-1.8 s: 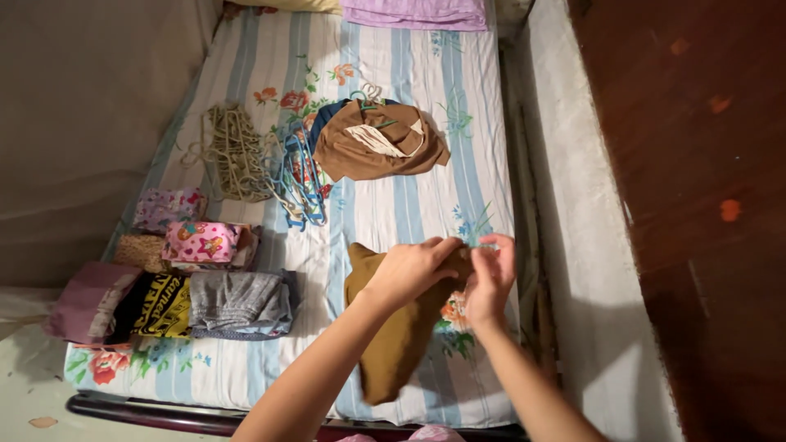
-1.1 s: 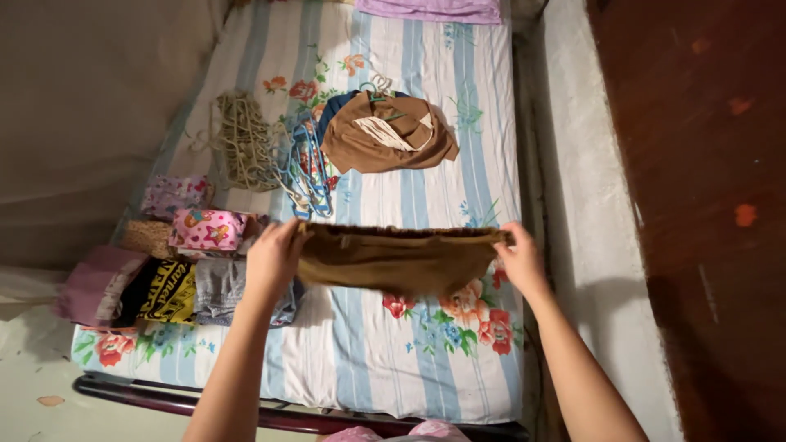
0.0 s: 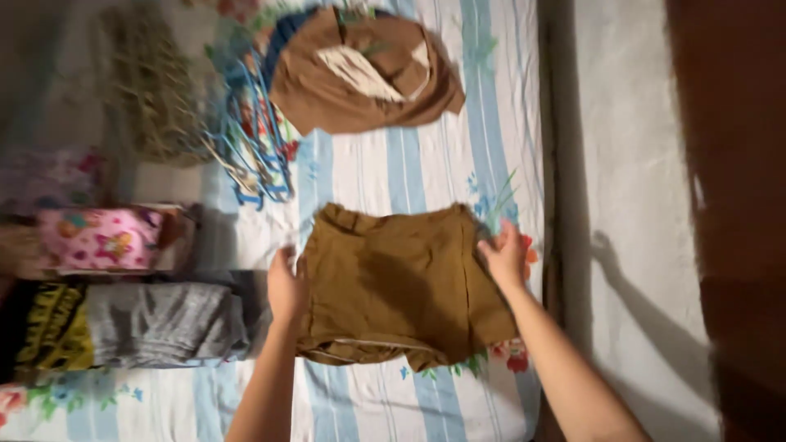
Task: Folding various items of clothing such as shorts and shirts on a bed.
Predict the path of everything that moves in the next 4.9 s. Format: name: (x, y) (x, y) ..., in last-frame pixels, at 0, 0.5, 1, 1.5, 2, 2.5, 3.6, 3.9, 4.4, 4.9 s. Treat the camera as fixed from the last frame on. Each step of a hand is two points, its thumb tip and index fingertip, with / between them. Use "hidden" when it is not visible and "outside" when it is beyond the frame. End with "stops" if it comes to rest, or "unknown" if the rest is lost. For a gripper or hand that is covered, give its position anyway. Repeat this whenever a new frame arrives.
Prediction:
olive-brown skort: (399, 285) (393, 282) (395, 282) (398, 283) (394, 288) (392, 282) (389, 292) (383, 294) (386, 289) (390, 295)
left hand: (299, 257)/(290, 251) (319, 332)/(320, 340) (346, 332)/(337, 335) (372, 336)/(369, 343) (374, 368)/(380, 371) (388, 349)/(385, 326) (285, 352)/(282, 353) (274, 347)/(279, 353) (273, 361)/(260, 356) (334, 242)/(345, 219)
right hand: (478, 247)/(501, 226) (453, 342)/(461, 338) (446, 311)/(457, 299) (394, 355)/(398, 341) (460, 359)/(462, 359) (426, 344)/(440, 327) (381, 380)/(370, 366) (388, 294)/(386, 268) (428, 386)/(416, 378) (444, 238)/(440, 217)

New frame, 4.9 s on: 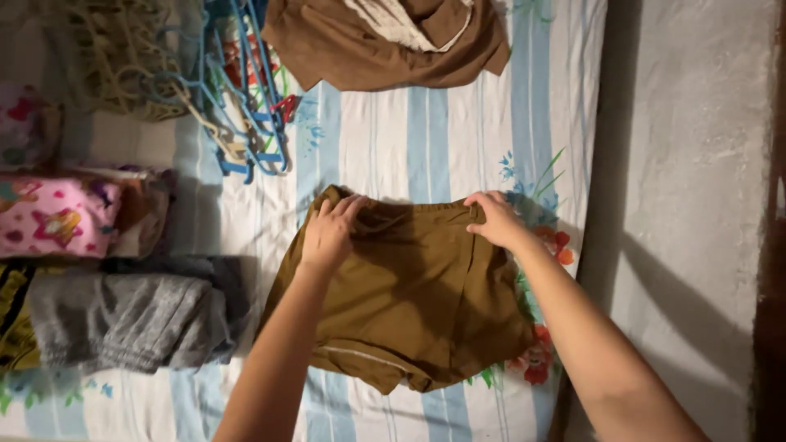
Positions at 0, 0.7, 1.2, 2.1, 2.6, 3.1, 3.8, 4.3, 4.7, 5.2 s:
olive-brown skort: (403, 292) (394, 268) (389, 274) (396, 277) (348, 269) (341, 283) (353, 279) (391, 275) (391, 284) (380, 291)
left hand: (339, 226)/(354, 200) (369, 284)/(370, 257) (415, 371)/(418, 351) (429, 349)/(427, 324) (365, 292)/(360, 263) (304, 277)/(293, 261) (308, 287)/(290, 274) (377, 284)/(369, 248) (376, 304)/(363, 267) (392, 268)/(392, 249)
right hand: (469, 227)/(467, 202) (478, 247)/(499, 226) (499, 290)/(512, 284) (499, 315)/(506, 304) (365, 362)/(360, 320) (374, 212)/(376, 180) (398, 224)/(407, 211) (483, 276)/(491, 270) (461, 261)/(462, 263) (424, 276)/(453, 258)

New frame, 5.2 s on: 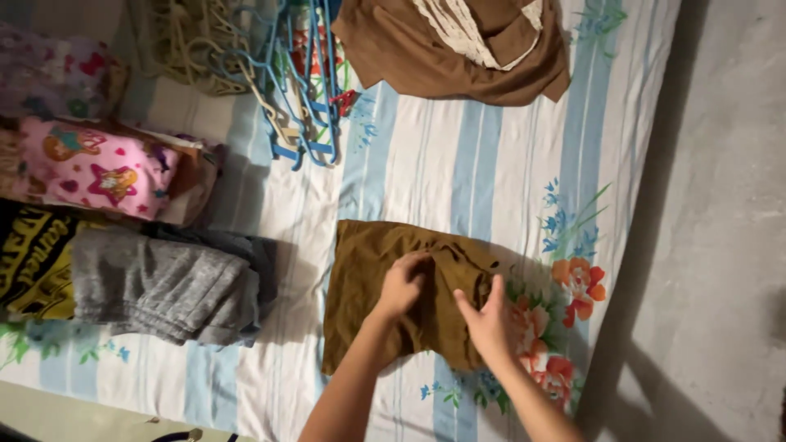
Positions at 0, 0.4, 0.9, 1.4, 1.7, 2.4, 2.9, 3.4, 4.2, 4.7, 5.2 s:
olive-brown skort: (411, 301) (379, 279) (389, 283) (290, 297) (159, 293) (174, 276) (164, 281) stops
brown shorts with white lace: (452, 47) (452, 47) (452, 47) (452, 47) (452, 47) (452, 47) (452, 47) (452, 47) (452, 47) (447, 101) (431, 309)
green plastic hanger: hidden hidden outside outside outside outside outside outside outside (457, 51) (443, 256)
green clothespin: hidden hidden hidden hidden hidden hidden hidden hidden hidden (485, 39) (486, 238)
left hand: (425, 279)/(426, 260) (338, 292)/(352, 281) (366, 292)/(340, 263) (259, 335)/(251, 306) (157, 321)/(142, 314) (157, 282)/(115, 249) (173, 279)/(134, 250) (352, 238)/(353, 207) (391, 160)/(390, 131) (362, 136)/(345, 133) (370, 258)/(362, 257)
right hand: (458, 292)/(489, 279) (354, 302)/(372, 267) (397, 303)/(421, 282) (314, 333)/(325, 258) (162, 284)/(142, 217) (187, 335)/(173, 284) (199, 317)/(194, 274) (406, 251)/(415, 217) (449, 129)/(451, 95) (444, 189)/(462, 208) (453, 285)/(456, 275)

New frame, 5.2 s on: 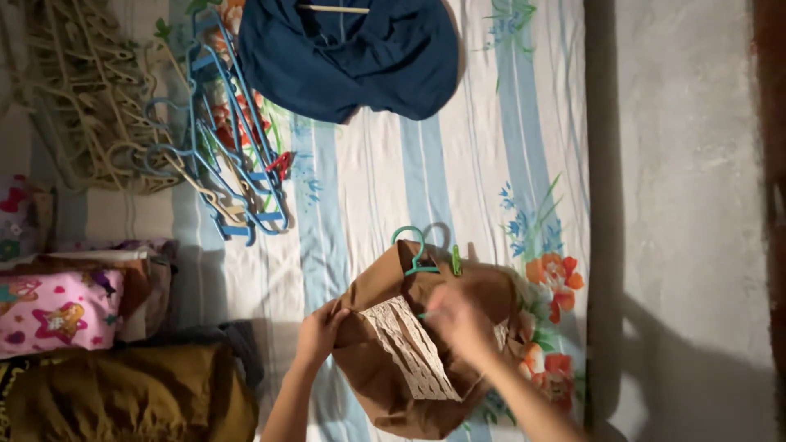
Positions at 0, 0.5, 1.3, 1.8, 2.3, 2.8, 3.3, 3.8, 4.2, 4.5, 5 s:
brown shorts with white lace: (420, 344) (418, 354) (409, 350) (405, 358) (404, 363) (386, 369) (404, 333) (421, 337) (429, 298) (450, 339) (441, 310)
green plastic hanger: (420, 273) (420, 273) (414, 287) (432, 285) (458, 283) (360, 256) (177, 164) stops
green clothespin: (456, 260) (457, 273) (261, 193) stops
left hand: (348, 308)/(341, 308) (340, 334)/(334, 325) (318, 328)/(329, 322) (303, 340)/(319, 333) (302, 347)/(310, 320) (279, 358)/(301, 350) (260, 280)/(256, 266) (325, 317)/(325, 287) (290, 311)/(255, 295) (311, 420)/(295, 382) (334, 276)/(320, 255)
right hand: (435, 315)/(435, 305) (460, 262)/(456, 253) (378, 255)/(382, 257) (423, 294)/(424, 287) (466, 269)/(452, 259) (378, 268)/(355, 241) (463, 299)/(461, 280) (534, 291)/(517, 281) (582, 313)/(601, 310) (634, 344)/(650, 344) (556, 252)/(574, 222)

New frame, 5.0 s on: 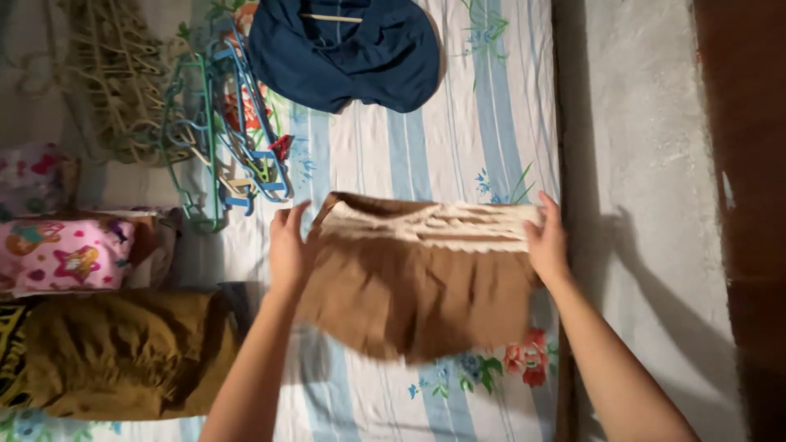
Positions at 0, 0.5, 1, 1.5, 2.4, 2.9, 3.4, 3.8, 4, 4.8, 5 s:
brown shorts with white lace: (420, 273) (408, 269) (409, 263) (372, 265) (367, 273) (377, 281) (376, 283) (375, 281) (382, 258) (347, 270) (232, 310)
left hand: (323, 235)/(311, 216) (379, 344)/(384, 324) (428, 278)/(422, 259) (337, 246)/(338, 231) (311, 296)/(301, 300) (393, 363)/(394, 325) (351, 327)/(342, 319) (344, 301)/(347, 297) (325, 258)/(345, 265) (316, 264)/(292, 260) (174, 302)/(147, 297)
right hand: (526, 225)/(542, 199) (499, 288)/(508, 273) (503, 270)/(496, 259) (331, 306)/(334, 270) (402, 328)/(404, 321) (413, 336)/(430, 317) (405, 349)/(379, 321) (405, 317)/(387, 294) (422, 270)/(423, 268) (377, 252)/(381, 251) (285, 291)/(293, 282)

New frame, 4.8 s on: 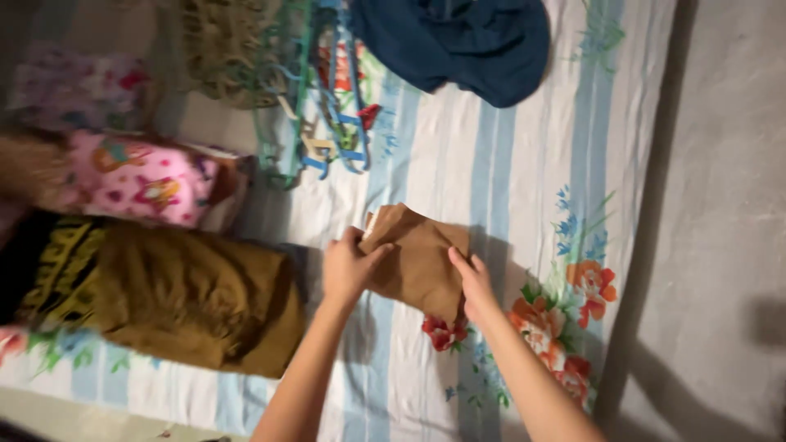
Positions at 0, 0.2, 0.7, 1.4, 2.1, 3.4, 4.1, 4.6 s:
brown shorts with white lace: (415, 262) (309, 281) (218, 277) (186, 278) stops
navy blue shorts: (450, 44) (450, 44) (450, 44) (450, 44) (450, 44) (495, 254) (477, 321) (462, 330)
cream plastic hanger: hidden outside outside outside outside (556, 214) (534, 288) (512, 286)
left hand: (389, 248)/(361, 238) (260, 260)/(229, 247) (171, 272)/(135, 272) (200, 289)/(188, 259) (409, 174)/(399, 140) (421, 212)/(407, 191) (460, 288)/(459, 261) (447, 270)/(444, 224)
right hand: (450, 250)/(447, 249) (364, 272)/(366, 262) (252, 259)/(274, 250) (241, 310)/(238, 274) (481, 158)/(491, 140) (457, 343)/(472, 352) (438, 386)/(442, 393) (490, 277)/(489, 263)

